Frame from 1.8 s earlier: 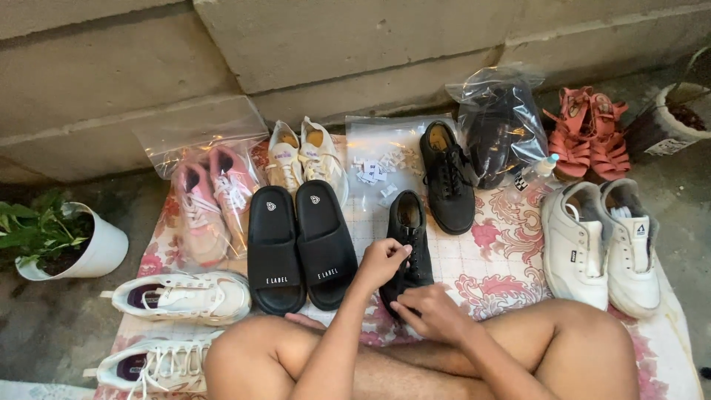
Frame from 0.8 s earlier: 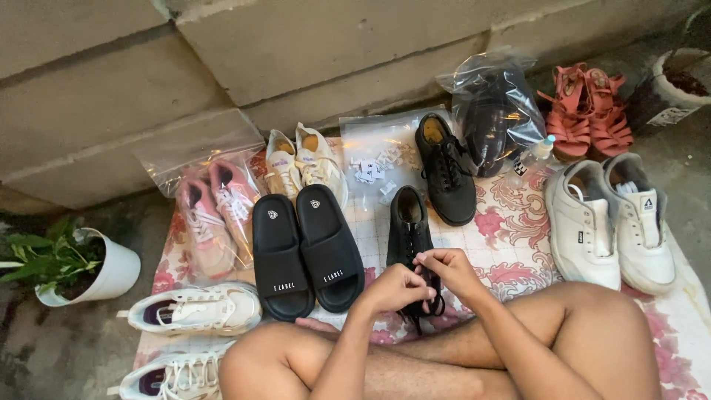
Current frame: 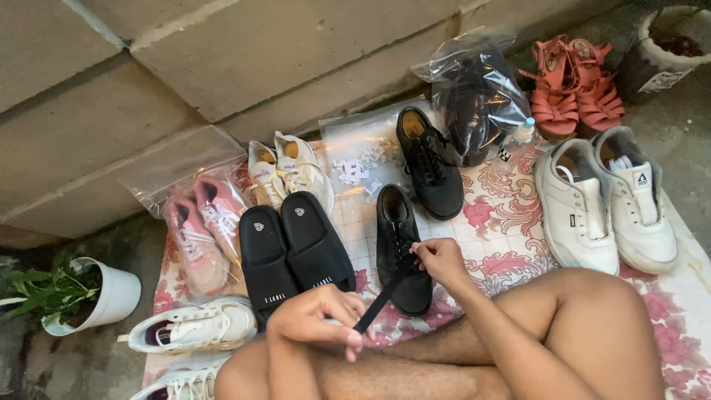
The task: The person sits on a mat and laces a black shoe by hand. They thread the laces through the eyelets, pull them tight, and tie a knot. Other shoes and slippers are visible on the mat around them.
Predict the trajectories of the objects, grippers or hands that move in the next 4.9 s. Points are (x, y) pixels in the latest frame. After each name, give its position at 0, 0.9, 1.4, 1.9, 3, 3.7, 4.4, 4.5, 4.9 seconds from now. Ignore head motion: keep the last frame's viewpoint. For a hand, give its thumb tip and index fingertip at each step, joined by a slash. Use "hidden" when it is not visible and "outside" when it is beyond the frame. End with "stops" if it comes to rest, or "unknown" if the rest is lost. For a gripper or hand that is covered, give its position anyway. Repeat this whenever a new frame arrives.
black lace-up sneaker: (402, 250) (389, 249) (357, 251) stops
black shoelace: (389, 289) (358, 302) (384, 305) (388, 304) (380, 269) (381, 270) (382, 281) (378, 274) (358, 257)
left hand: (356, 342)/(355, 352) (288, 352)/(266, 357) (379, 307)/(368, 319) (370, 297)/(367, 313) (371, 268)/(375, 263) (367, 269)/(371, 262) (368, 268)/(373, 263) (368, 268)/(374, 263) (327, 241)/(330, 235)
right hand: (416, 248)/(412, 255) (414, 249)/(419, 251) (377, 277)/(360, 284) (385, 294)/(381, 303) (386, 270)/(378, 270) (389, 271)/(380, 268) (379, 277)/(378, 292) (378, 276)/(376, 292) (380, 275)/(385, 299)

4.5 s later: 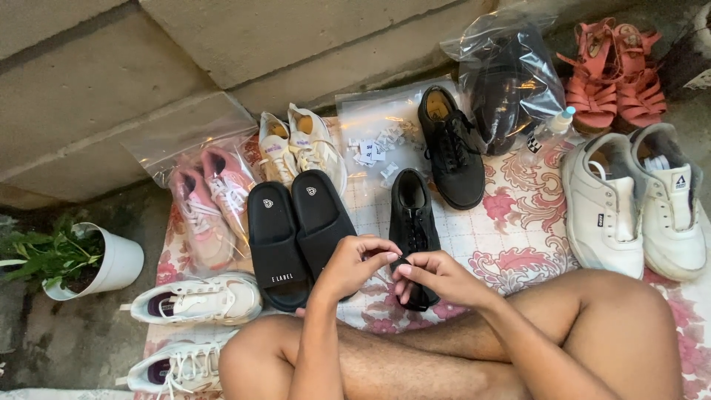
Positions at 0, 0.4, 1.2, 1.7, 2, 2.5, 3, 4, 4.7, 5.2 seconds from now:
black lace-up sneaker: (414, 238) (414, 238) (414, 238) (414, 238) (414, 238) (414, 238) (414, 238) (422, 266) (422, 261) (433, 260)
black shoelace: (402, 264) (383, 245) (390, 245) (423, 246) (424, 246) (425, 253) (426, 253) (425, 264) (420, 266) (426, 253)
left hand: (393, 257)/(398, 253) (350, 226)/(354, 220) (348, 199)/(350, 190) (408, 186)/(414, 186) (406, 184)/(418, 182) (420, 194)/(420, 198) (398, 245)/(413, 224) (425, 240)/(434, 236) (419, 240)/(431, 224) (408, 243)/(404, 237)
right hand: (403, 267)/(399, 283) (406, 266)/(410, 291) (427, 302)/(424, 316) (439, 301)/(424, 303) (427, 310)/(413, 297) (428, 316)/(416, 298) (443, 294)/(430, 288) (419, 314)/(417, 304) (416, 319)/(406, 298) (445, 270)/(437, 282)

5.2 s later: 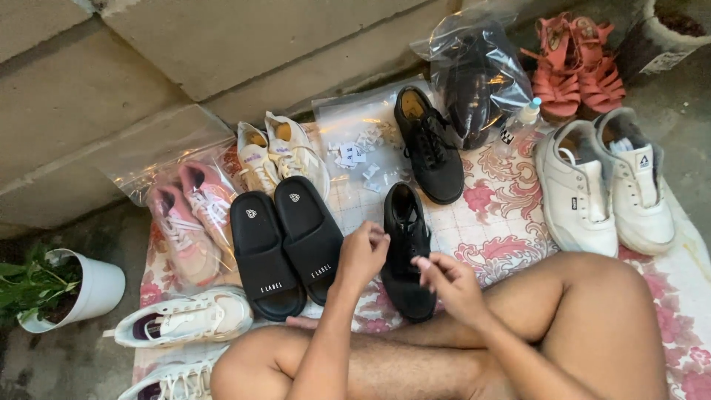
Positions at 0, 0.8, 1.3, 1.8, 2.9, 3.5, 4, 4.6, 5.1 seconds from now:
black shoelace: (405, 247) (412, 244) (408, 258) (408, 258) (401, 258) (406, 250) (406, 250) (409, 229) (411, 241)
left hand: (387, 238)/(383, 234) (374, 267)/(376, 272) (401, 240)/(385, 240) (395, 225)/(379, 212) (404, 239)/(407, 242) (404, 248)/(409, 250) (396, 270)/(386, 289) (359, 220)/(370, 238) (391, 258)/(384, 266)
right hand: (424, 261)/(417, 273) (431, 261)/(436, 285) (424, 250)/(441, 242) (418, 273)/(429, 228) (400, 280)/(404, 278) (410, 242)/(405, 267) (423, 239)/(414, 253) (471, 219)/(458, 241) (440, 240)/(441, 250)

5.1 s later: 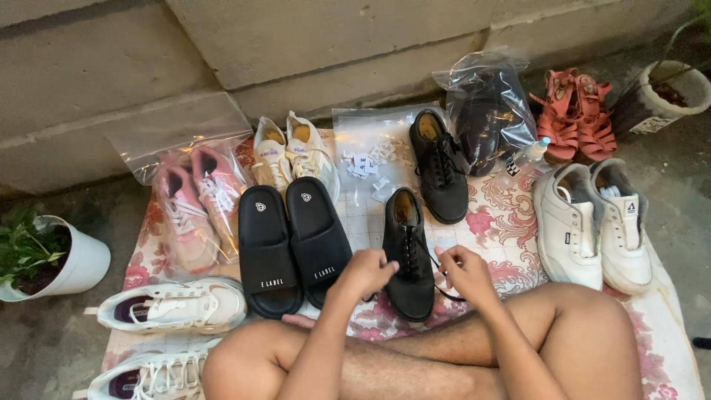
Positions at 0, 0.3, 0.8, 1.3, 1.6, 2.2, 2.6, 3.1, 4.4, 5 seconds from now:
left hand: (393, 268)/(384, 276) (399, 298)/(379, 308) (380, 247)/(404, 215) (385, 239)/(405, 224) (383, 236)/(401, 223) (386, 228)/(395, 218) (399, 222)/(400, 223) (396, 226)/(402, 226) (395, 221)/(393, 239) (401, 231)/(400, 240)
right hand: (440, 258)/(439, 267) (446, 256)/(466, 254) (404, 299)/(435, 269) (423, 243)/(404, 218) (417, 218)/(414, 228) (408, 227)/(413, 229) (408, 223)/(407, 227) (415, 229)/(405, 231) (410, 231)/(406, 235) (419, 250)/(411, 235)

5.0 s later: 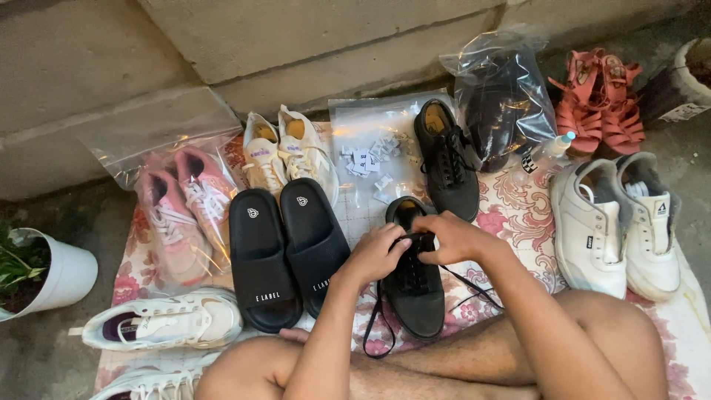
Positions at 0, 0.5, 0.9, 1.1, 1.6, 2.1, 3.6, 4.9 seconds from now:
black shoelace: (413, 269) (413, 269) (413, 269) (413, 269) (413, 269) (413, 269) (414, 267) (420, 289)
left hand: (406, 238)/(404, 245) (401, 230)/(401, 238) (403, 232)/(404, 244) (403, 232)/(406, 243) (408, 234)/(411, 243) (402, 230)/(404, 239) (402, 261)/(398, 262) (427, 330)/(416, 329)
right hand: (425, 257)/(417, 239) (415, 231)/(416, 240) (415, 237)/(413, 238) (422, 231)/(412, 217) (427, 272)/(437, 236) (418, 306)/(430, 236) (424, 266)/(427, 262) (424, 301)/(438, 312)

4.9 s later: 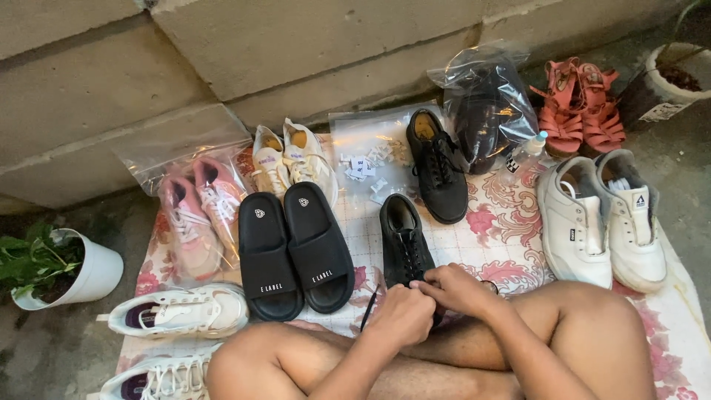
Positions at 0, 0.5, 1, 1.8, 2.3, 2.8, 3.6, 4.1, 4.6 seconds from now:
black shoelace: (416, 276) (414, 275) (410, 266) (411, 270) (415, 280) (395, 285) (401, 251) (411, 255) (406, 249)
left hand: (423, 313)/(413, 313) (416, 294)/(401, 303) (402, 259)/(398, 265) (431, 312)/(424, 317) (456, 374)/(442, 367) (356, 280)/(359, 295) (357, 221)/(356, 219) (384, 241)/(397, 234) (386, 259)/(384, 244)
right hand: (419, 287)/(434, 297) (422, 303)/(421, 301) (407, 302)/(417, 308) (412, 267)/(415, 279) (410, 269)/(423, 282) (416, 273)/(428, 288) (457, 278)/(460, 286) (420, 272)/(441, 251) (420, 312)/(438, 248)

